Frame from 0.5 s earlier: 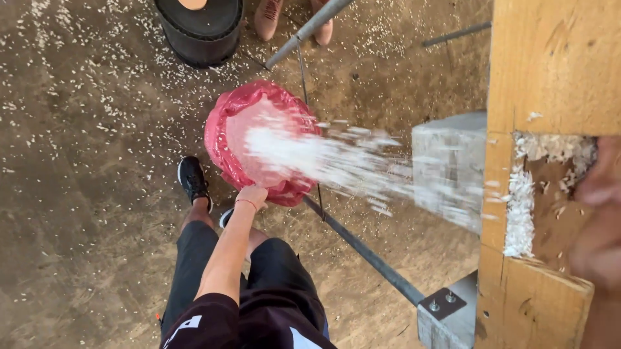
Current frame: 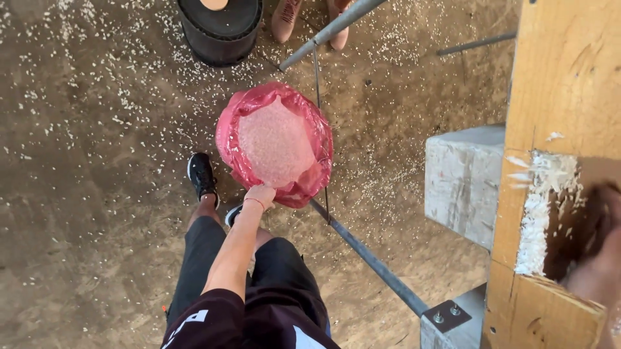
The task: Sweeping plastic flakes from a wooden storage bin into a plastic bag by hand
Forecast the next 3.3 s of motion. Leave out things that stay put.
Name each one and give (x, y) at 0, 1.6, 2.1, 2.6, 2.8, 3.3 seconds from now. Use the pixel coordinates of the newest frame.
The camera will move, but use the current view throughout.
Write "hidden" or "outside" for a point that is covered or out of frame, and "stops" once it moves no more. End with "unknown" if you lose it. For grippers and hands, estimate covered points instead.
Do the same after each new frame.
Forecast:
clump of white plastic flakes: (551, 174) hidden (315, 167) hidden hidden hidden

